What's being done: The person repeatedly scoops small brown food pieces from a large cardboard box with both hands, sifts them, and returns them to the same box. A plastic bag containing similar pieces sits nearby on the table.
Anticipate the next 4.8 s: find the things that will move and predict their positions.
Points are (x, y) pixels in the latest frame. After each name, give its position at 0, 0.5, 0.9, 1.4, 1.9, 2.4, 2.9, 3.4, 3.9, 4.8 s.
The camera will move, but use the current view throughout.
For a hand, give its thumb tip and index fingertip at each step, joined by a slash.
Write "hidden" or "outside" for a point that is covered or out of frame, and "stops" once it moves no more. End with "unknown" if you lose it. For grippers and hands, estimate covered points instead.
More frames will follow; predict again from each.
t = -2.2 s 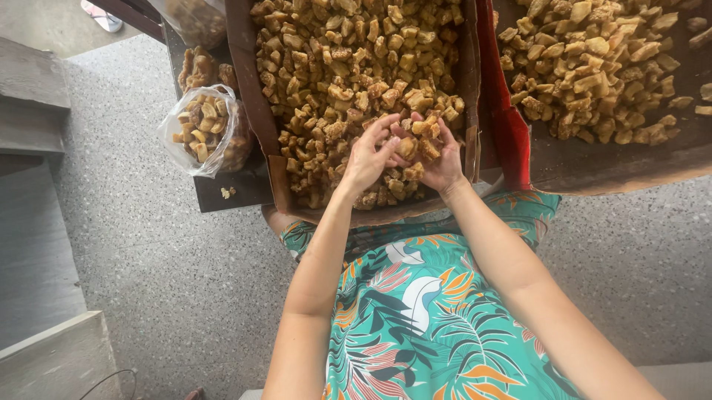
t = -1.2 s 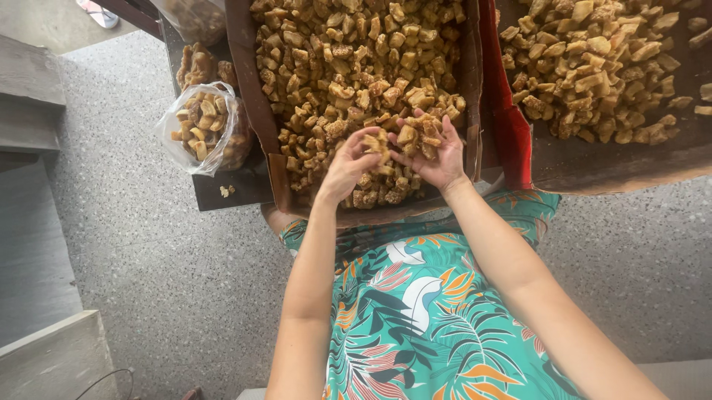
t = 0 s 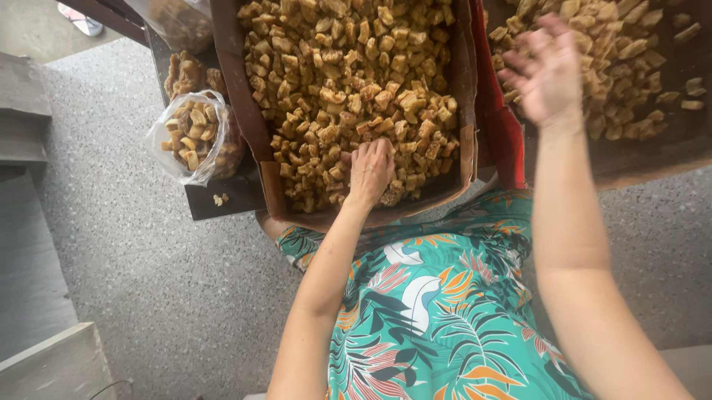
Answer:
small brown food piece: hidden (379, 150) (379, 163) (180, 153) hidden hidden hidden hidden hidden hidden
left hand: (390, 158)/(388, 144) (379, 163)/(373, 124) (375, 170)/(378, 151) (188, 150)/(179, 144) (323, 117)/(307, 88) (359, 146)/(344, 121) (399, 144)/(396, 127) (378, 126)/(391, 132) (383, 139)/(393, 125) (387, 113)/(409, 115)
right hand: (548, 36)/(547, 23) (391, 146)/(380, 138) (384, 160)/(382, 148) (390, 155)/(377, 152) (425, 129)/(407, 127) (422, 130)/(404, 128) (431, 120)/(396, 123) (443, 117)/(401, 118) (444, 116)/(399, 118) (434, 119)/(394, 121)

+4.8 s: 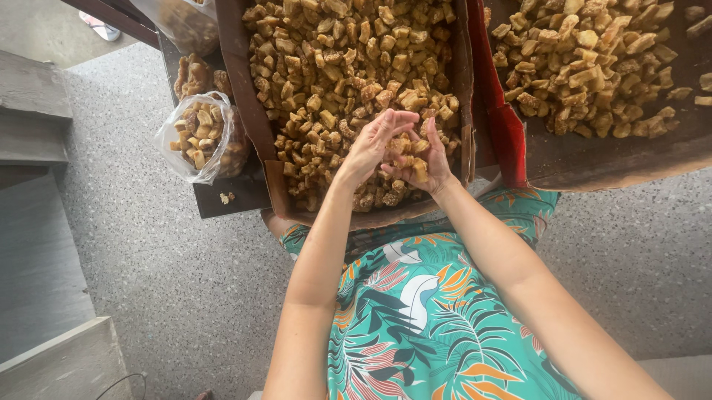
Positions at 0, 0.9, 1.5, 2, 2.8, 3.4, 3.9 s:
left hand: (387, 112)/(411, 114) (346, 166)/(346, 145) (392, 154)/(424, 127) (339, 149)/(321, 122) (342, 163)/(319, 137) (357, 149)/(338, 115) (393, 150)/(384, 128)
right hand: (436, 117)/(396, 120) (445, 119)/(411, 119) (434, 118)/(396, 122) (425, 123)/(404, 118) outside (420, 124)/(404, 120) (421, 123)/(394, 123)

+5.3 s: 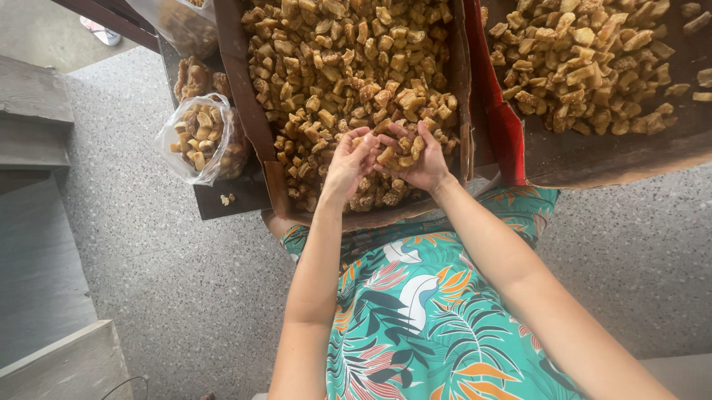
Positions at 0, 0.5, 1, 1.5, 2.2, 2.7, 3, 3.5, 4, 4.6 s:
handful of brown food pieces: (402, 151) (396, 159) (395, 160) (403, 151) (405, 147) (404, 147) (415, 142) stops
left hand: (369, 138)/(370, 130) (381, 148)/(376, 135) (371, 149)/(376, 145) (387, 152)/(389, 135) (353, 163)/(354, 149) (376, 150)/(380, 123) (379, 181)/(372, 148) (361, 178)/(355, 154) (361, 166)/(366, 151) (394, 155)/(404, 119)
right hand: (423, 123)/(392, 126) (397, 142)/(385, 135) (399, 143)/(384, 142) (417, 129)/(395, 126) (428, 119)/(401, 118) (423, 122)/(401, 120) (436, 117)/(412, 119) (433, 117)/(410, 118) (433, 118)/(408, 116) (433, 117)/(401, 120)

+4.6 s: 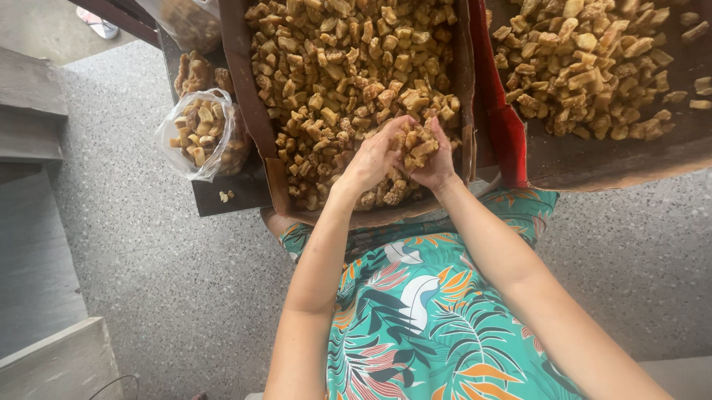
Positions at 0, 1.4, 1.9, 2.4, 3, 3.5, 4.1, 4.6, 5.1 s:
handful of brown food pieces: (417, 146) (416, 144) (596, 10) hidden hidden hidden hidden hidden hidden
handful of brown food pieces: hidden hidden hidden hidden hidden (395, 147) (425, 144) (412, 147) (412, 143)
left hand: (398, 156)/(409, 119) (357, 152)/(355, 142) (353, 166)/(348, 157) (353, 167)/(349, 156) (352, 168)/(349, 158) (372, 162)/(367, 137) (389, 188)/(400, 156) (385, 166)/(384, 135) (365, 122)/(375, 120)
right hand: (438, 118)/(405, 120) (438, 118)/(412, 119) outside (404, 98)/(423, 68) (384, 157)/(394, 131) (420, 122)/(395, 118) (428, 123)/(417, 118) (451, 114)/(414, 111) (440, 112)/(406, 113)

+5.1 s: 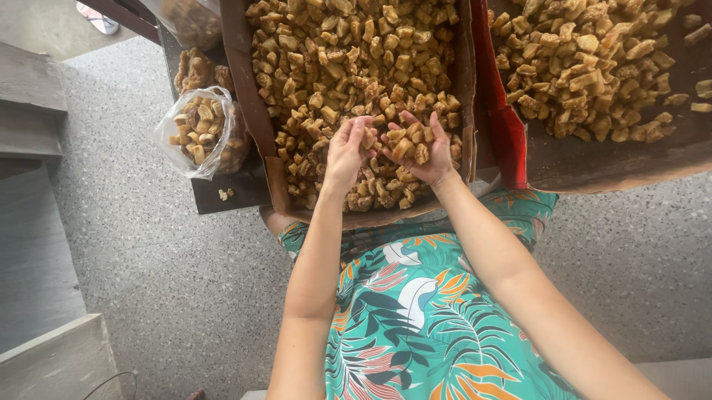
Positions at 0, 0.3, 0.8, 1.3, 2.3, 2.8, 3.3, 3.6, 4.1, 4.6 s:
handful of brown food pieces: (409, 142) (409, 151) (420, 142) (424, 145) (407, 149) (410, 153) (416, 139) (417, 140) (423, 130) (419, 141)
left hand: (363, 122)/(373, 119) (386, 122)/(396, 113) (354, 120)/(355, 111) (365, 143)/(375, 127) (386, 135)/(384, 116) (394, 130)/(397, 112) (413, 173)/(395, 154) (399, 166)/(393, 156) (390, 171)/(385, 157) (396, 143)/(390, 132)
right hand: (437, 112)/(404, 113) (432, 113)/(392, 121) (441, 113)/(415, 114) (445, 116)/(426, 114) (437, 117)/(401, 117) (435, 117)/(398, 118) (450, 115)/(416, 109) (450, 116)/(415, 109) (459, 112)/(430, 102) (448, 114)/(418, 107)

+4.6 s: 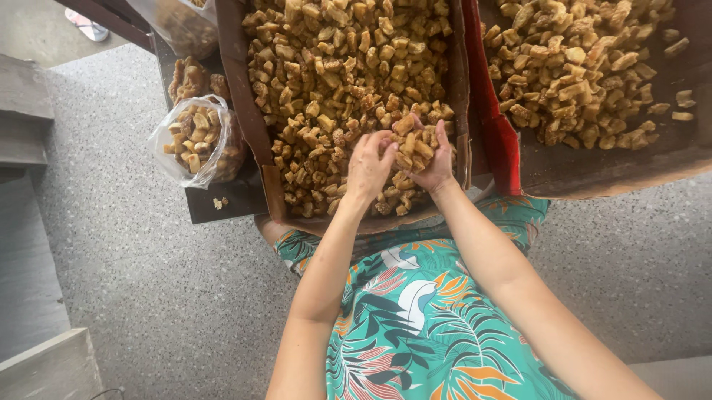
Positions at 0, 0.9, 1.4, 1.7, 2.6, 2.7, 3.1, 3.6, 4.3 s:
left hand: (393, 148)/(387, 137) (374, 180)/(354, 159) (385, 182)/(362, 143) (379, 178)/(369, 152) (342, 145)/(356, 143) (356, 146)/(363, 142) (362, 141)/(376, 144) (375, 148)/(375, 142) (387, 158)/(373, 148)
right hand: (444, 119)/(414, 113) outside (419, 205)/(397, 162) (404, 190)/(390, 168) (429, 128)/(402, 122) (432, 126)/(403, 121) (435, 127)/(402, 125) (431, 125)/(400, 126) (419, 131)/(400, 129)

